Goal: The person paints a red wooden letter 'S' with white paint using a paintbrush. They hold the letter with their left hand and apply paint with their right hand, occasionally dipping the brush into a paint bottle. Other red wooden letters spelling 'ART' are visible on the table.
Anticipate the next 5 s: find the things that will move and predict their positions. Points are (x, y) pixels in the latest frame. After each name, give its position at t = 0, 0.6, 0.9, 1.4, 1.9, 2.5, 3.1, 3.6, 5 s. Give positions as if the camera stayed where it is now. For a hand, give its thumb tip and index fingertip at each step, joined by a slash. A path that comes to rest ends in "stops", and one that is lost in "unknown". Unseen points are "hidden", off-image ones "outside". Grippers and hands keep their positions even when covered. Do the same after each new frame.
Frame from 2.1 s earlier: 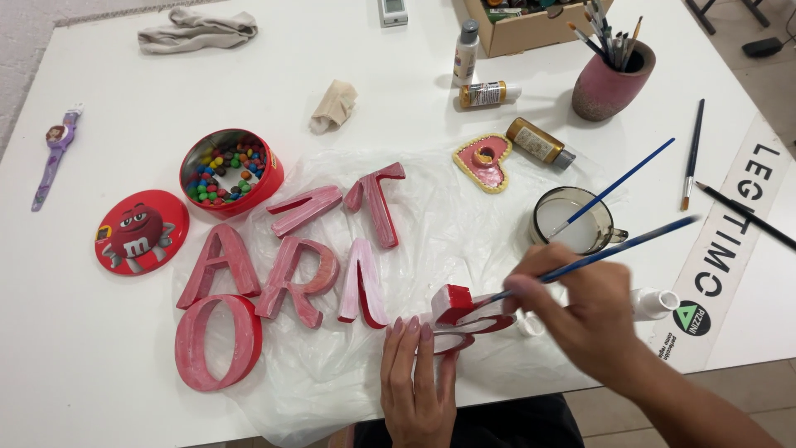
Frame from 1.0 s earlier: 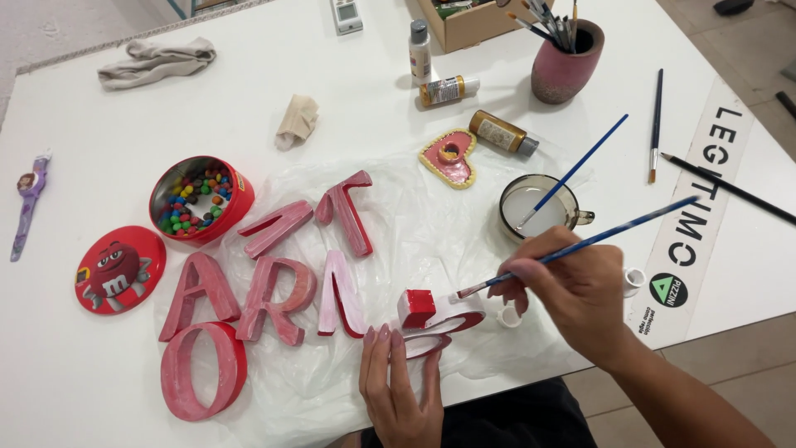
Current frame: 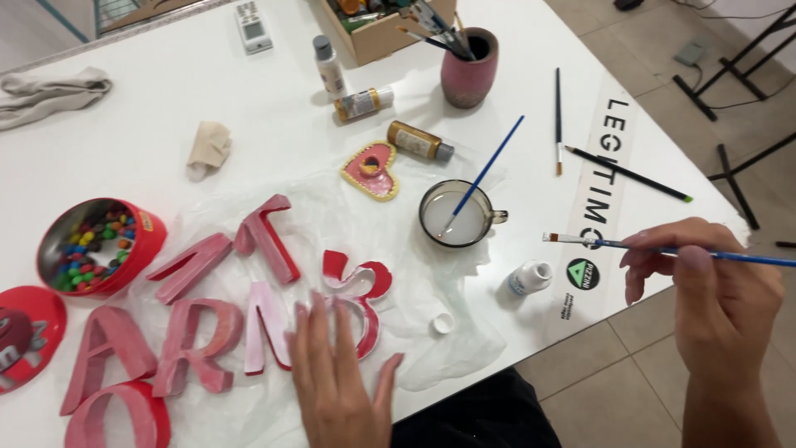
red and white curly wooden letter: (351, 302) (351, 318) (351, 318) (351, 318) (351, 318) (351, 318) (351, 318) (350, 319) (379, 407)
blue paintbrush with paint-stained handle: (672, 251) (732, 387) (681, 404) (660, 407) (680, 395) (688, 339) (628, 297) (635, 297) (507, 365)
white paint bottle with blue label: (525, 281) (547, 293) (552, 293) (548, 295) (548, 296) (525, 290) (514, 292) stops
left hand: (405, 349)/(339, 305) (547, 306)/(554, 279) (552, 293)/(559, 285) (537, 299)/(556, 286) (557, 297)/(545, 292) (529, 310)/(503, 276) (401, 347)/(309, 324) (392, 349)/(297, 322) outside/(331, 376)
right hand: (689, 245)/(638, 239) (734, 391)/(710, 372) (666, 409)/(656, 385) (623, 392)/(629, 374) (671, 387)/(647, 366) (697, 332)/(681, 326) (649, 294)/(631, 292) (671, 304)/(644, 296) (491, 369)/(471, 363)

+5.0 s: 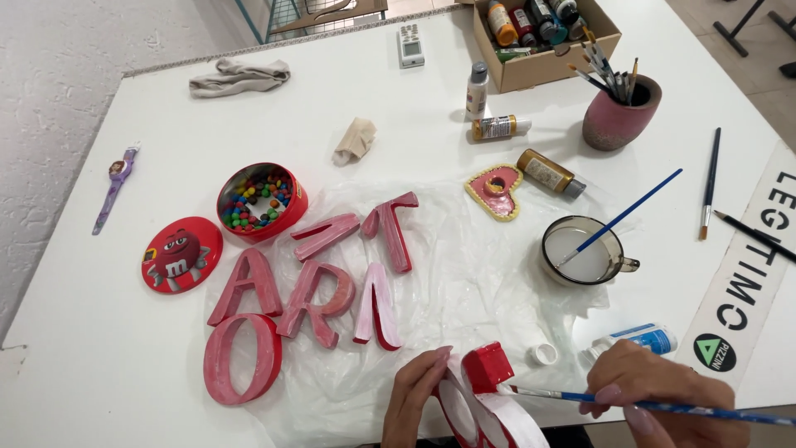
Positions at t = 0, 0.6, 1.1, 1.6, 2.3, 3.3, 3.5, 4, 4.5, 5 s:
blue paintbrush with paint-stained handle: (647, 404) (620, 424) (610, 430) (638, 382) (643, 396) (653, 380) (648, 398) (639, 407) (640, 338) (657, 343)
left hand: (446, 442)/(445, 362) (451, 445)/(447, 356) (496, 445)/(445, 352) (483, 444)/(449, 360) (487, 446)/(452, 361) (490, 445)/(452, 358) (488, 441)/(452, 357) (485, 438)/(450, 354) (479, 441)/(451, 363) (486, 443)/(454, 365)
right hand: (626, 403)/(603, 391) (605, 435)/(592, 417) outside/(572, 419) (619, 393)/(594, 386) (632, 398)/(586, 402) (638, 382)/(599, 385) (639, 397)/(597, 396) (637, 408)/(600, 403) (616, 342)/(593, 358) (639, 342)/(612, 357)

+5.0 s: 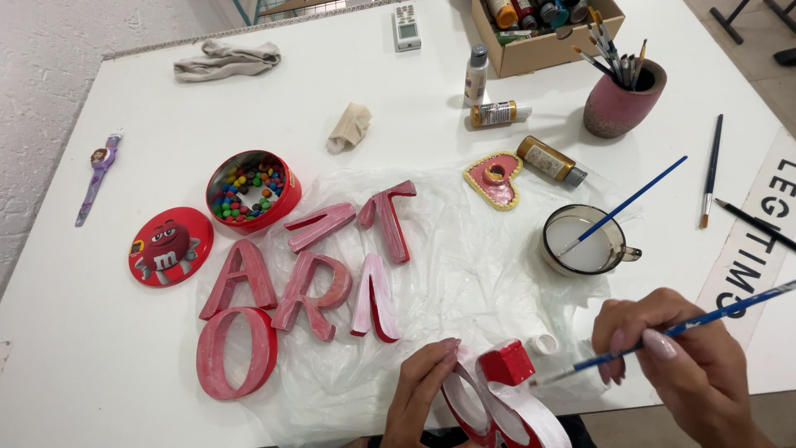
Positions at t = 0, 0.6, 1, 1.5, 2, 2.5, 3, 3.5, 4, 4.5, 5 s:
red and white curly wooden letter: (500, 399) (499, 390) (498, 387) (495, 384) (492, 381) stops
blue paintbrush with paint-stained handle: (665, 333) (631, 427) (608, 427) (612, 419) (603, 416) (603, 416) (610, 407) (612, 408) (624, 408) (653, 404) (674, 388)
left hand: (488, 436)/(455, 356) (499, 439)/(456, 350) outside/(455, 346) outside/(455, 344) outside/(453, 342) outside/(453, 342) outside/(452, 342) (507, 447)/(449, 342) outside/(450, 342) outside/(452, 342) (511, 443)/(454, 342)
right hand: (647, 333)/(619, 348) (625, 433)/(602, 414) (592, 424)/(575, 405) (582, 415)/(566, 401) (568, 411)/(559, 396) (582, 414)/(568, 396) (588, 404)/(574, 389) (587, 403)/(568, 387) (601, 401)/(582, 388) (625, 393)/(600, 383) (636, 376)/(603, 366)

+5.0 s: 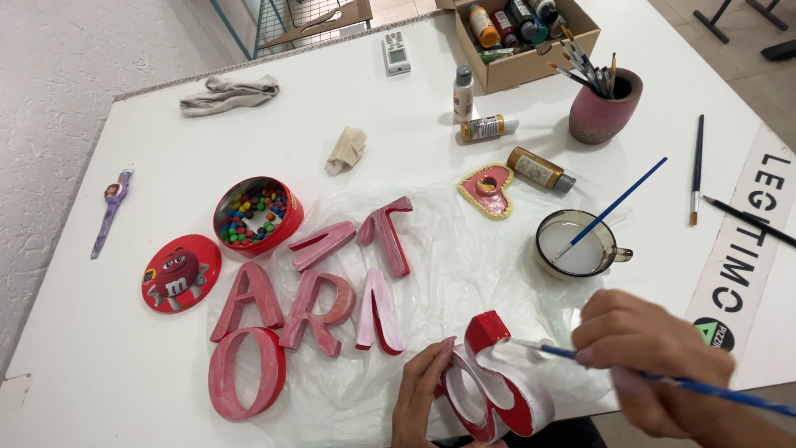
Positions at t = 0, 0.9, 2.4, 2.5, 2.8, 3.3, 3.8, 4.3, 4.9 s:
red and white curly wooden letter: (489, 378) (489, 378) (489, 379) (489, 379) (489, 379) (488, 395) (495, 400) (497, 398) (506, 383)
blue paintbrush with paint-stained handle: (649, 376) (643, 346) (648, 386) (661, 369) (660, 368) (639, 395) (644, 347) (653, 327) (679, 349)
left hand: (508, 443)/(450, 348) (493, 433)/(451, 347) (492, 432)/(449, 348) (475, 429)/(449, 350) (475, 431)/(450, 349) (455, 437)/(447, 360) (488, 432)/(452, 363) (487, 426)/(451, 361) (509, 420)/(464, 356)
right hand: (613, 366)/(585, 360) (618, 337)/(594, 344) (635, 377)/(606, 362) (647, 367)/(624, 356) (656, 362)/(630, 352) (620, 389)/(585, 387) (617, 348)/(588, 358) (634, 331)/(608, 349) (702, 338)/(671, 344)

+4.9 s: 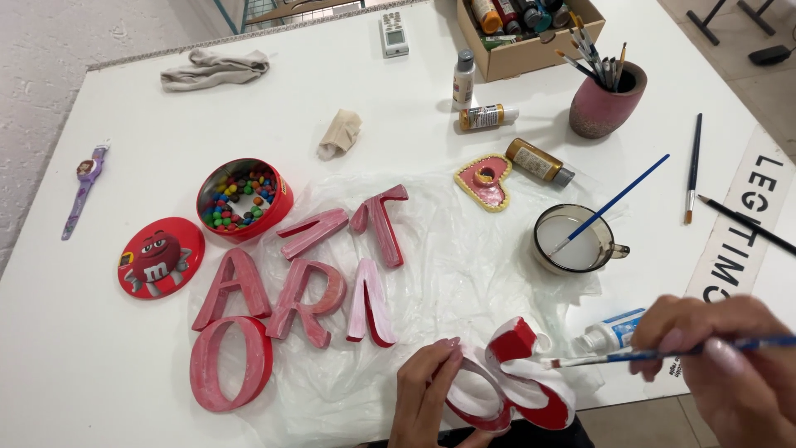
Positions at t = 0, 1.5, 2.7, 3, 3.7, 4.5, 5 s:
red and white curly wooden letter: (502, 380) (496, 361) stops
blue paintbrush with paint-stained handle: (684, 351) (655, 329) (662, 361) (668, 349) (637, 403) (638, 400) (664, 381)
left hand: (504, 417)/(461, 352) (500, 389)/(464, 345) stops
right hand: (708, 341)/(676, 346) (595, 328)/(583, 318) (606, 349)/(599, 335) (629, 342)/(615, 321) (577, 383)/(572, 366) (597, 387)/(592, 367) (617, 366)/(607, 349)

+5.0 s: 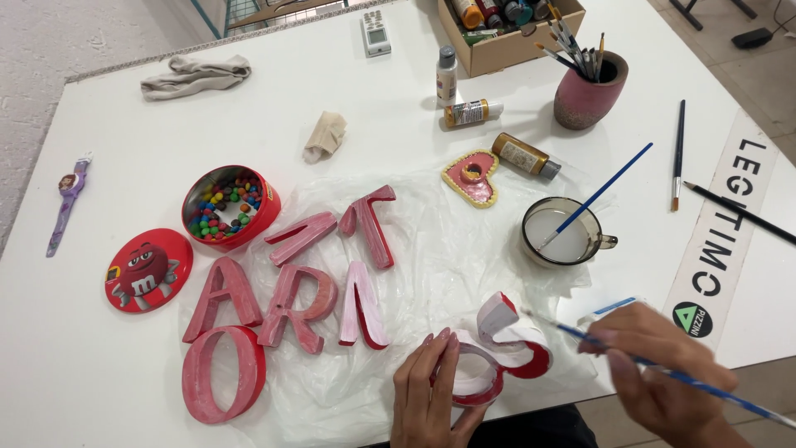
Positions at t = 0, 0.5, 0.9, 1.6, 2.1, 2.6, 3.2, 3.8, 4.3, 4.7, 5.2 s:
red and white curly wooden letter: (490, 353) (489, 353) (489, 353) (482, 353) (485, 356) (295, 334) (477, 391) (476, 397) (484, 399) (486, 398) (490, 397)
blue paintbrush with paint-stained handle: (657, 367) (638, 371) (637, 360) (601, 359) (614, 367) (666, 326) (633, 381) (627, 372) (628, 302) (623, 290) (614, 298)
left hand: (493, 382)/(454, 341) (489, 377)/(454, 340) (490, 378)/(454, 340) (488, 394)/(451, 341) (485, 387)/(453, 343) (365, 379)/(262, 334) (465, 442)/(426, 353) (434, 444)/(432, 356) (425, 436)/(436, 359) (429, 416)/(439, 356) (435, 401)/(442, 354)
right hand: (610, 354)/(599, 338) (567, 350)/(561, 346) (570, 346)/(564, 344) (572, 354)/(560, 341) (574, 352)/(568, 345) (706, 318)/(666, 346) (627, 374)/(608, 362) (596, 376)/(572, 368) (599, 317)/(577, 330) (594, 306)/(577, 322) (597, 306)/(580, 325)

